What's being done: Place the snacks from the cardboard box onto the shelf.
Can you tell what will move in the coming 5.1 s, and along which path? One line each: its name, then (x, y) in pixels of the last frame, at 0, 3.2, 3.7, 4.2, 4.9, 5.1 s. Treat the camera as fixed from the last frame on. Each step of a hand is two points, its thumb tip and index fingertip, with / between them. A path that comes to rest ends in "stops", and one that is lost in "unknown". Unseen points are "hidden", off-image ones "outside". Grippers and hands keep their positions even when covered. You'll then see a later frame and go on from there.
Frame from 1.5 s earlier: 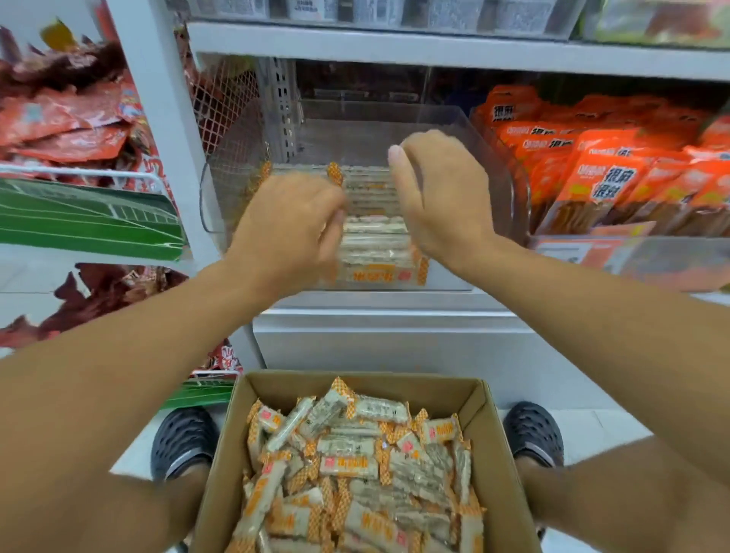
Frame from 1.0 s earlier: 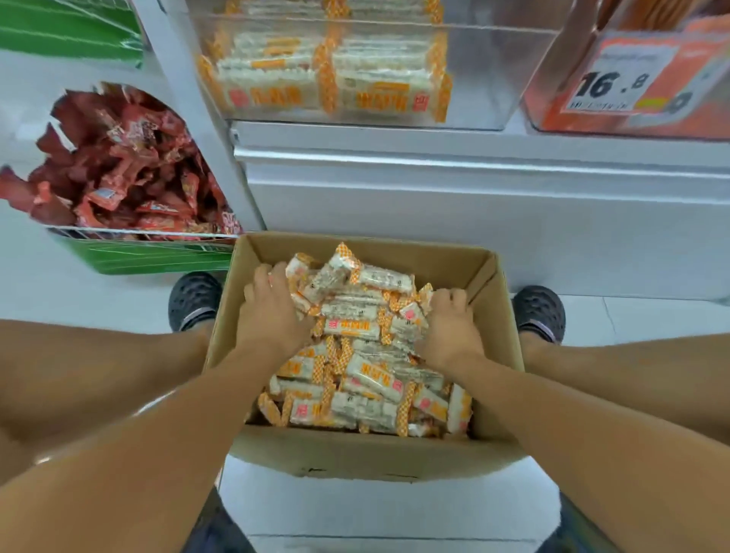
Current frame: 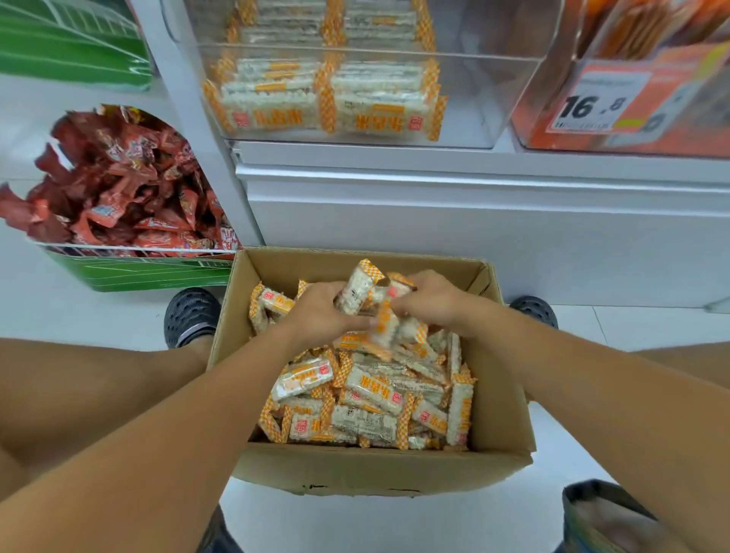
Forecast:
bunch of orange-and-white wrapped snack bars: (367, 299) (405, 107) (401, 100) (417, 66) outside outside
left hand: (377, 323)/(367, 305) (401, 38)/(417, 84) unknown
right hand: (395, 311)/(400, 311) (480, 66)/(458, 4) (457, 77)/(466, 32) (452, 54)/outside outside outside

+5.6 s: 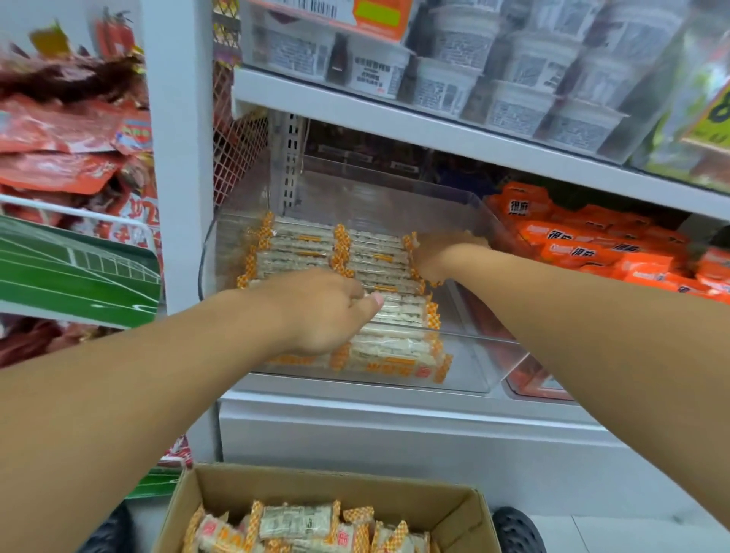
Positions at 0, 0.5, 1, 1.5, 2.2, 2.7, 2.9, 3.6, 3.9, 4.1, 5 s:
bunch of orange-and-white wrapped snack bars: (420, 257) (442, 288) (443, 295) (485, 355) stops
left hand: (384, 292)/(364, 305) (386, 293)/(353, 322) (385, 295)/(359, 316) (402, 449)/(379, 424) outside outside outside outside outside outside outside
right hand: (434, 262)/(426, 249) (380, 238)/(408, 230) (384, 230)/(407, 230) (384, 462)/(390, 479) outside outside outside outside outside outside outside/(354, 531)

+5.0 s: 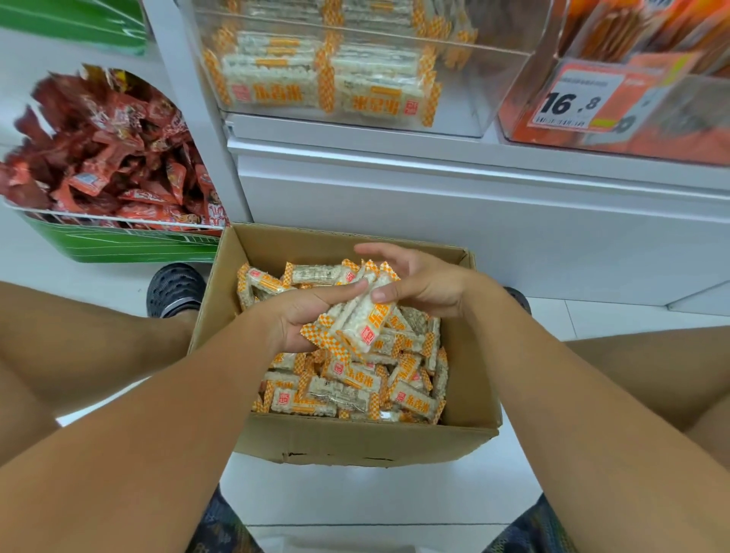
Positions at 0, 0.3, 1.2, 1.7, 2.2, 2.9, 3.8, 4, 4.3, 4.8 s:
bunch of orange-and-white wrapped snack bars: (356, 314) (356, 294) (370, 271) (352, 263) (346, 270) (420, 46) (477, 70) (475, 65) (457, 92) (457, 92)
left hand: (369, 287)/(378, 303) (343, 240)/(364, 285) (370, 243)/(348, 253) (332, 231)/(338, 246) (338, 251)/(326, 243) outside (364, 21)/(366, 44) (362, 18)/(360, 53) (365, 19)/(367, 37) (360, 18)/(356, 54)
right hand: (369, 302)/(353, 253) (373, 275)/(363, 255) (361, 282)/(371, 246) (335, 278)/(364, 249) (341, 294)/(359, 267) (394, 81)/outside (443, 26)/(454, 48) (399, 26)/(425, 30) (377, 2)/(408, 47) outside/(426, 55)

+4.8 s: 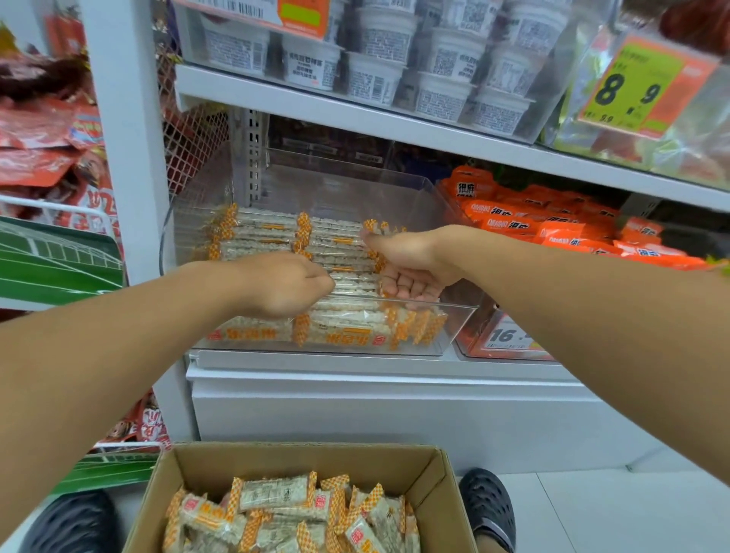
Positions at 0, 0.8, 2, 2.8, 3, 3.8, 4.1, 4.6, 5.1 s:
bunch of orange-and-white wrapped snack bars: hidden hidden hidden outside outside (331, 532) (322, 533) (314, 503) (322, 431)
left hand: (333, 275)/(326, 289) (334, 275)/(329, 289) outside/(247, 522) outside/(224, 552) outside (325, 527)/(328, 550) (317, 541)/(311, 531) (297, 474)/(324, 478) (331, 402)/(308, 388)
right hand: (357, 229)/(390, 297) (390, 226)/(388, 271) outside/(322, 525) outside outside/(348, 552) (348, 503)/(336, 491) (336, 527)/(330, 485) (309, 515)/(301, 464) (334, 449)/(315, 398)

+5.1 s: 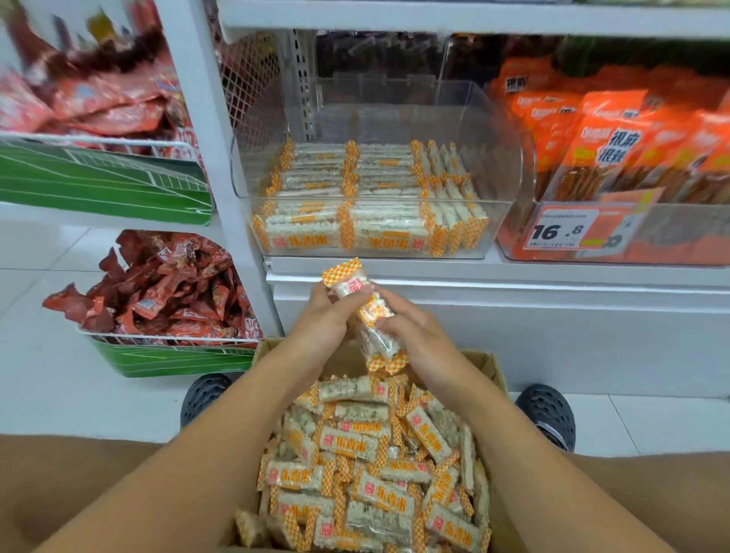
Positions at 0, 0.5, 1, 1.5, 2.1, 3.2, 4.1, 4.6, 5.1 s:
bunch of orange-and-white wrapped snack bars: (367, 314) (358, 148) (308, 149) (318, 143) (315, 142) hidden (309, 135) stops
bunch of orange-and-white wrapped snack bars: hidden hidden hidden hidden hidden (340, 437) (366, 382) (354, 329) (338, 128)
left hand: (373, 290)/(356, 285) (311, 124)/(310, 141) (330, 192)/(328, 179) (329, 185)/(328, 182) (328, 186)/(330, 177) (301, 450)/(312, 437) (348, 365)/(352, 363) (354, 281)/(342, 301) (304, 163)/(297, 181)
right hand: (377, 326)/(359, 287) (347, 136)/(340, 124) (308, 139)/(303, 110) (322, 139)/(320, 114) (318, 137)/(313, 111) (347, 455)/(365, 423) (377, 382)/(364, 383) (354, 335)/(350, 304) (339, 146)/(333, 112)

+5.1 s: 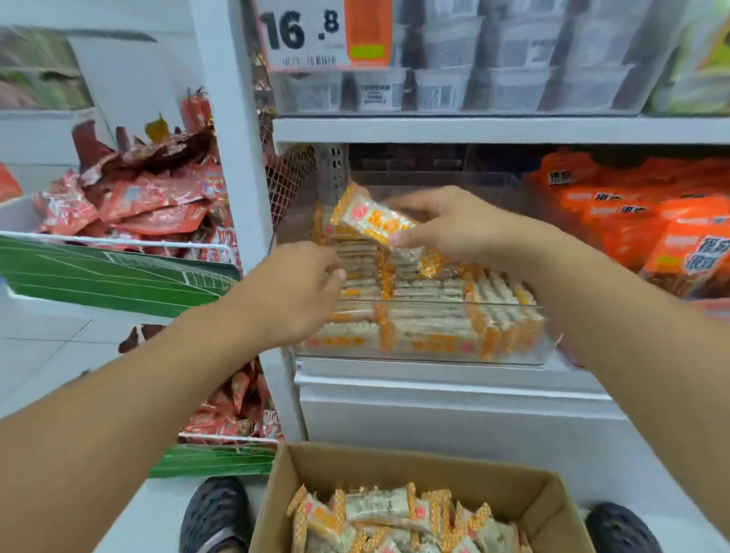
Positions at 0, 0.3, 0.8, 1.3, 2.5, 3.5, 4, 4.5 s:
bunch of orange-and-white wrapped snack bars: (382, 226) (339, 243) (339, 241) (341, 240) hidden hidden (345, 250) (345, 250)
bunch of orange-and-white wrapped snack bars: hidden hidden hidden hidden hidden outside outside (427, 536)
left hand: (347, 265)/(337, 280) (368, 282)/(344, 313) (369, 272)/(345, 310) (370, 278)/(343, 310) outside/(348, 513) outside/(341, 523) (371, 545)/(367, 543) (419, 500)/(379, 465)
right hand: (384, 245)/(376, 209) (348, 246)/(332, 212) (342, 244)/(338, 213) (341, 254)/(351, 195) outside/(464, 544) outside outside (416, 498)/(406, 481)

